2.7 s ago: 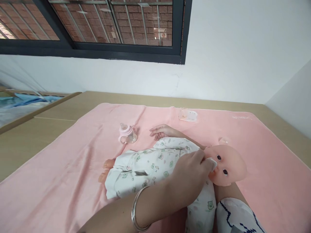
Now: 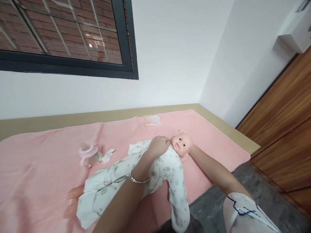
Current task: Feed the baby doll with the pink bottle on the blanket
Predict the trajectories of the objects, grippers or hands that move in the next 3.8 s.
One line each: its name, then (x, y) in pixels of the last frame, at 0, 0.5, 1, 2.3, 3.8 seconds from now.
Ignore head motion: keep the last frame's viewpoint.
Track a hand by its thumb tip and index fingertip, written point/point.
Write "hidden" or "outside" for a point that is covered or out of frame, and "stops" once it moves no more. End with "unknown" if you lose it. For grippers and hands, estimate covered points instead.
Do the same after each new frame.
left hand: (167, 142)/(169, 147) (169, 144)/(168, 144) (161, 160)/(162, 150) (161, 162)/(166, 147) (161, 162)/(166, 146)
right hand: (178, 135)/(173, 142) (192, 138)/(189, 136) (184, 149)/(184, 138) (184, 153)/(185, 141) (186, 149)/(184, 141)

